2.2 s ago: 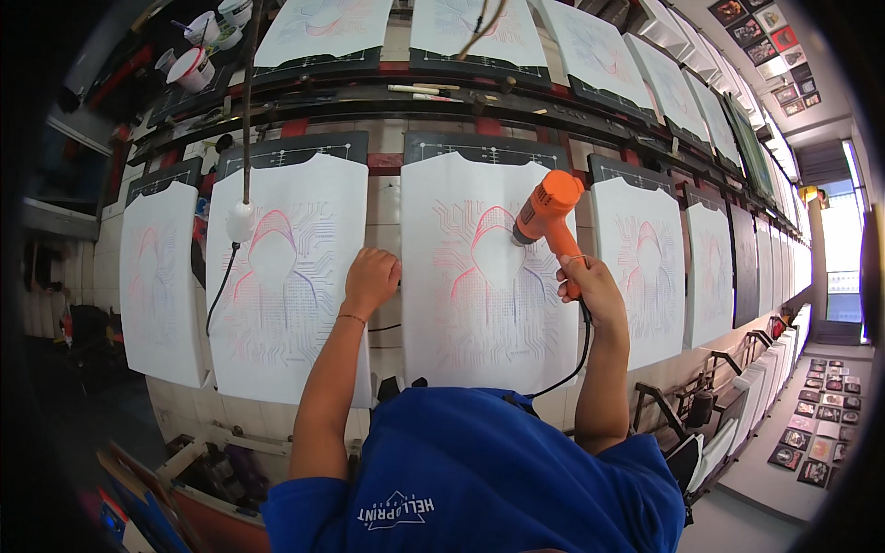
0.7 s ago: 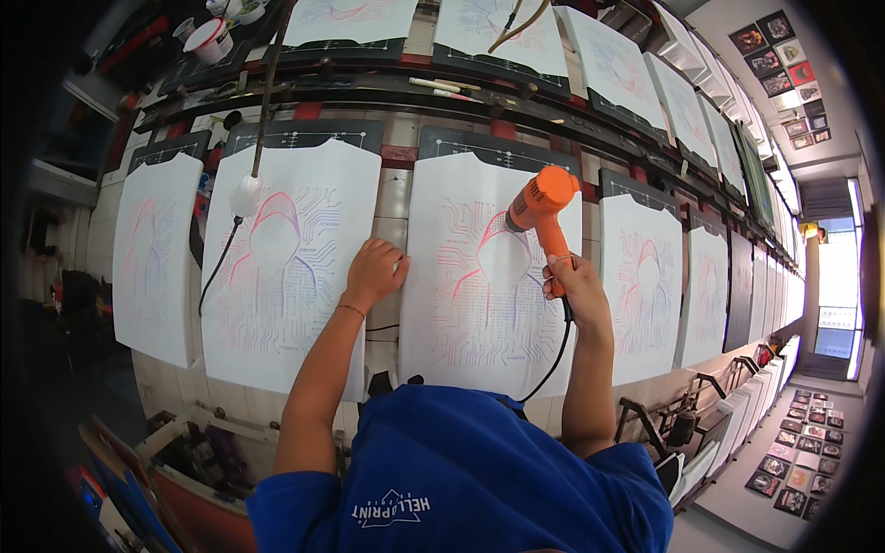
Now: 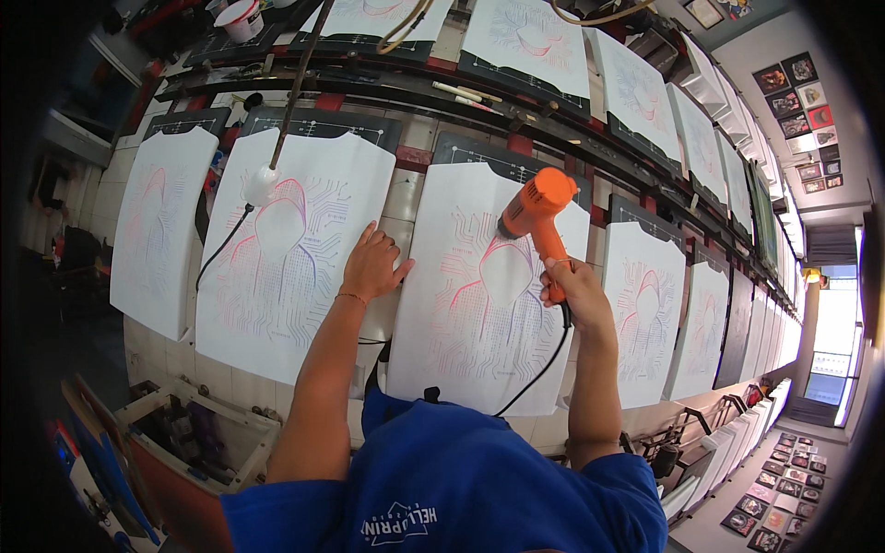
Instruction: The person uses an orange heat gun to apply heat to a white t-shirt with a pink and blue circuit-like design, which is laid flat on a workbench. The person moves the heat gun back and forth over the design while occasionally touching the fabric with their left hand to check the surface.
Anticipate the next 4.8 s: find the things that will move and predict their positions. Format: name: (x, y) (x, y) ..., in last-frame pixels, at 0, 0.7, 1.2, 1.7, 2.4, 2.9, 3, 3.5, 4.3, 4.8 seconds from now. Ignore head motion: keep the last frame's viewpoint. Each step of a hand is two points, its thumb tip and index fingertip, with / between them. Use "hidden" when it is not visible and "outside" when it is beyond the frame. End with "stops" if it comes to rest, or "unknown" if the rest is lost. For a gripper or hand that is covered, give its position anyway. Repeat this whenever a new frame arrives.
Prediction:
orange heat gun: (539, 207) (526, 189) (527, 195) (509, 219) (482, 200) (490, 182) (497, 186) (483, 220) (467, 241) (502, 247)
left hand: (411, 261)/(393, 257) (411, 261)/(392, 259) (410, 260)/(391, 258) (410, 262)/(393, 254) (411, 259)/(402, 230) (410, 259)/(401, 229) (410, 259)/(401, 229) (402, 249)/(390, 220) stops
right hand: (552, 258)/(546, 270) (538, 243)/(536, 254) (539, 250)/(538, 260) (531, 277)/(530, 283) (507, 255)/(509, 262) (506, 235)/(507, 245) (516, 237)/(515, 248) (507, 278)/(506, 286) (495, 302)/(495, 307) (523, 308)/(523, 312)

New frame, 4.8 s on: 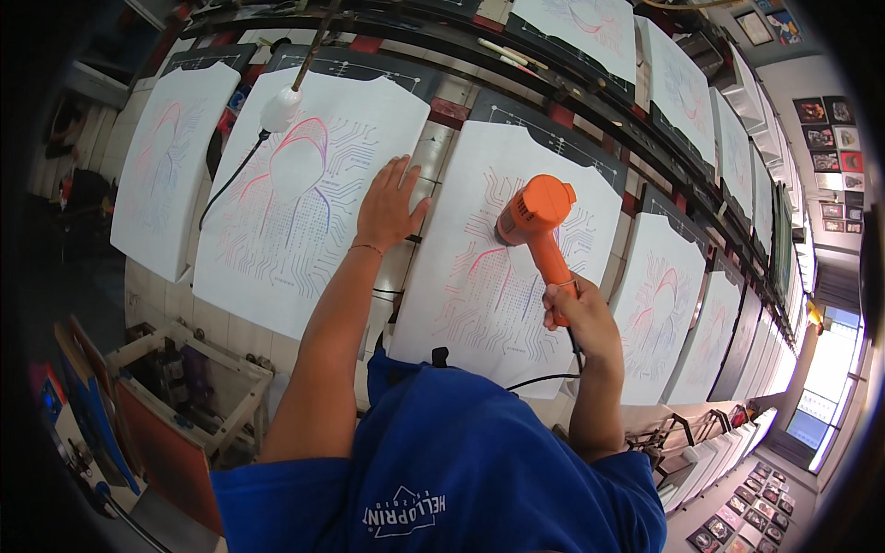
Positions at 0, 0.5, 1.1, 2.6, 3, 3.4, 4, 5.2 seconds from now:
orange heat gun: (538, 216) (540, 224) (603, 256) (594, 302) (582, 319) (577, 324) (601, 267) (562, 302)
right hand: (552, 284)/(549, 288) (562, 287)/(556, 291) (596, 307)/(586, 309) (579, 354)/(569, 354) (562, 371)/(554, 374) (554, 380)/(547, 381) (580, 320)/(572, 324) (545, 360)/(538, 365)

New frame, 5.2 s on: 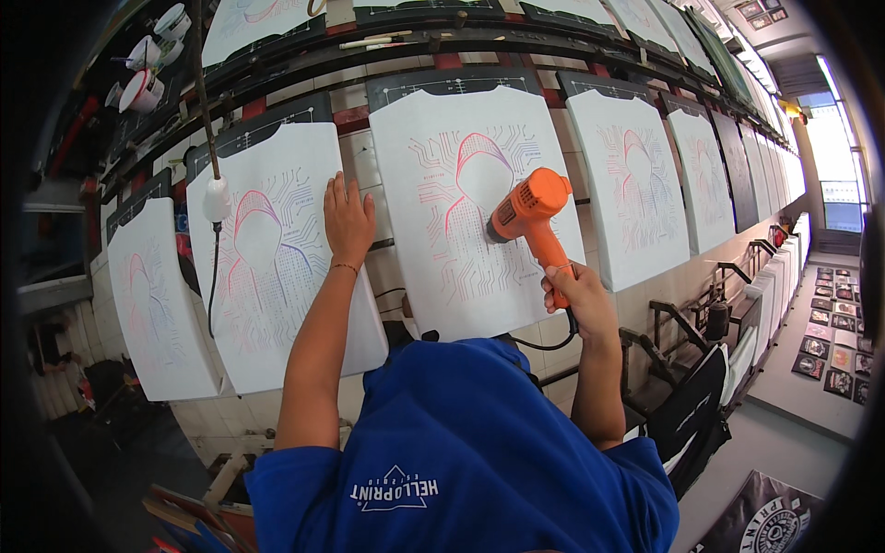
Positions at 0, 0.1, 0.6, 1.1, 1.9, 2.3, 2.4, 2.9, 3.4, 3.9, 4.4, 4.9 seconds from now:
orange heat gun: (532, 209) (541, 211) (542, 235) (548, 254) (554, 251) (519, 193) (517, 184) (489, 166) (488, 187) (511, 202) (523, 223) (486, 235)
left hand: (368, 195)/(352, 182) (368, 195)/(353, 182) (379, 207)/(365, 195) (384, 228)/(369, 218) (387, 220)/(374, 210) (388, 215)/(374, 208) (388, 215)/(374, 208) (387, 215)/(374, 198) stops
right hand: (548, 267)/(547, 275) (543, 272)/(543, 279) (545, 294)/(544, 299) (552, 314)/(549, 317) (560, 307)/(553, 311) (529, 249)/(526, 259) (520, 243)/(518, 253) (500, 225)/(500, 235) (503, 245)/(504, 255) (515, 264)/(514, 271) (526, 285)/(524, 286) (503, 299)/(502, 301)

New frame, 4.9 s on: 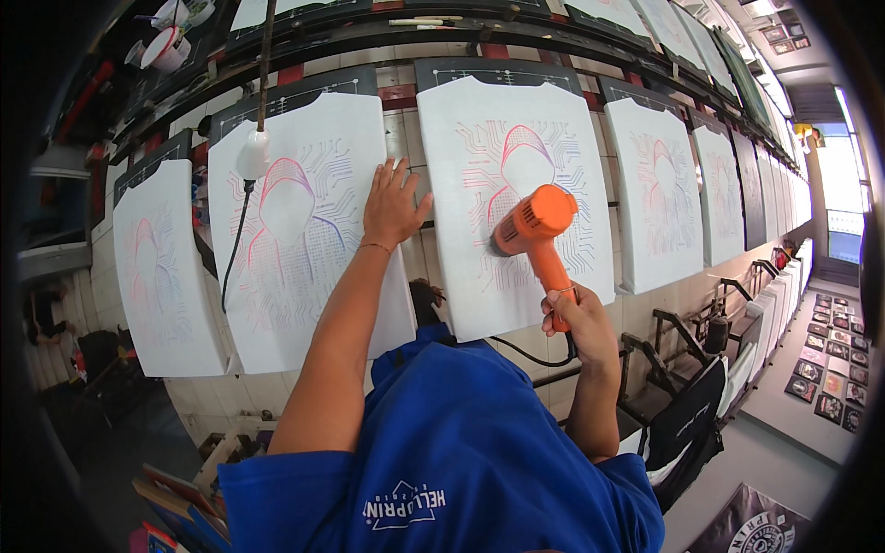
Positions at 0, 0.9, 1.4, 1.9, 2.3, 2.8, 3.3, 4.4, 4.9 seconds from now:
orange heat gun: (536, 225) (512, 160) (516, 181) (515, 212) (524, 227) (524, 244) (530, 271) (556, 274) (578, 271)
right hand: (551, 290)/(546, 292) (523, 226)/(521, 232) (537, 240)/(535, 248) (541, 272)/(539, 279) (535, 298)/(533, 300) (536, 312)/(532, 314) (544, 335)/(540, 336) (567, 334)/(561, 335) (579, 329)/(570, 329)

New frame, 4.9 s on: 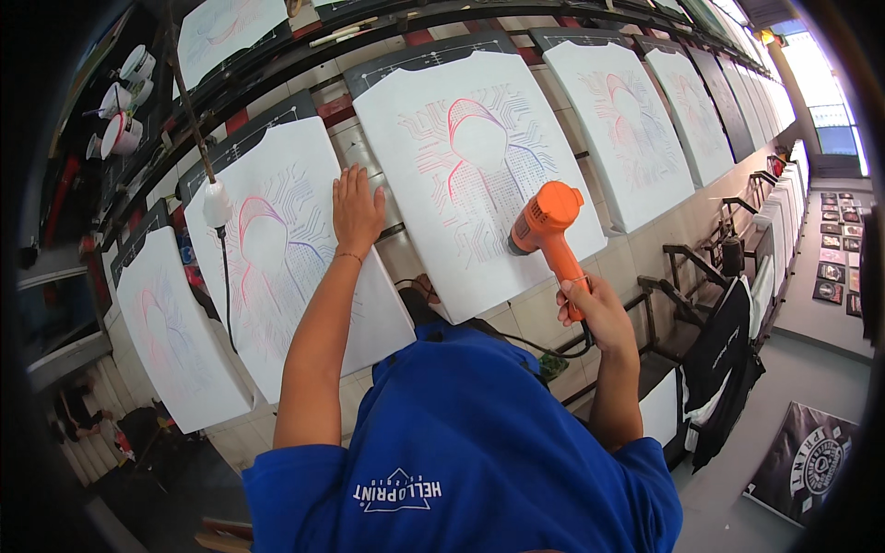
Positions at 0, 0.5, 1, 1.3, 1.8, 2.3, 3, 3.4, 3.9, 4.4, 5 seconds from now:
orange heat gun: (548, 223) (532, 176) (549, 173) (561, 186) (560, 161) (551, 126) (380, 271) (230, 301) (214, 169) (215, 167) (239, 150)
black power cord with white plug: (223, 246) (223, 246) (223, 246) (223, 246) (223, 246) (223, 246) (190, 349) (139, 423) (133, 299) (185, 293) (173, 258)
left hand: (380, 188)/(363, 169) (444, 177)/(426, 146) (472, 225)/(459, 190) (462, 198)/(449, 164) (454, 158)/(439, 128) (473, 284)/(471, 249) (206, 382)/(210, 381) (176, 460)/(177, 461) (159, 407)/(164, 405) (155, 381)/(161, 382) (159, 379)/(158, 378)
right hand: (564, 281)/(558, 283) (546, 237)/(541, 243) (559, 231)/(553, 238) (574, 244)/(566, 250) (572, 214)/(561, 220) (548, 181)/(539, 188) (399, 348)/(392, 335) (264, 355)/(280, 349) (228, 200)/(250, 208) (232, 202)/(248, 214) (250, 194)/(267, 201)

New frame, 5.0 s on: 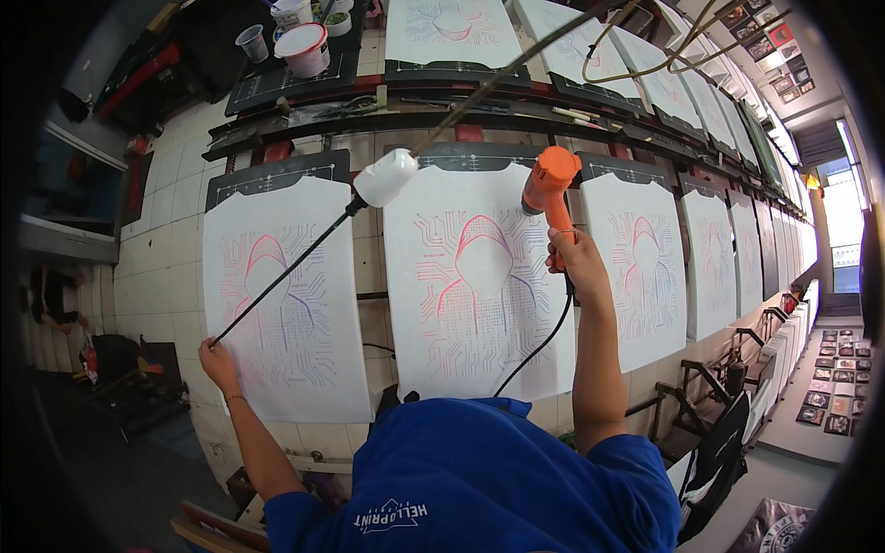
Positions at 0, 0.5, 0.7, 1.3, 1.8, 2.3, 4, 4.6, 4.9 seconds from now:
orange heat gun: (552, 184) (554, 199) (543, 207) (558, 212) (546, 234) (563, 251) (494, 189) (469, 227) (461, 224)
black power cord with white plug: (336, 224) (352, 223) (343, 208) (346, 219) stops
left hand: (214, 342)/(211, 340) (238, 329)/(234, 322) (250, 323)/(244, 313) (325, 319)/(312, 302) (379, 296)/(377, 283) (381, 295)/(373, 291) (383, 294)/(373, 299) stops
right hand: (554, 229)/(553, 240) (565, 241)/(563, 251) (557, 254)/(556, 263) (572, 256)/(569, 266) (563, 281)/(559, 288) (580, 299)/(579, 308) (519, 238)/(520, 247) (508, 275)/(510, 279) (501, 273)/(503, 276)

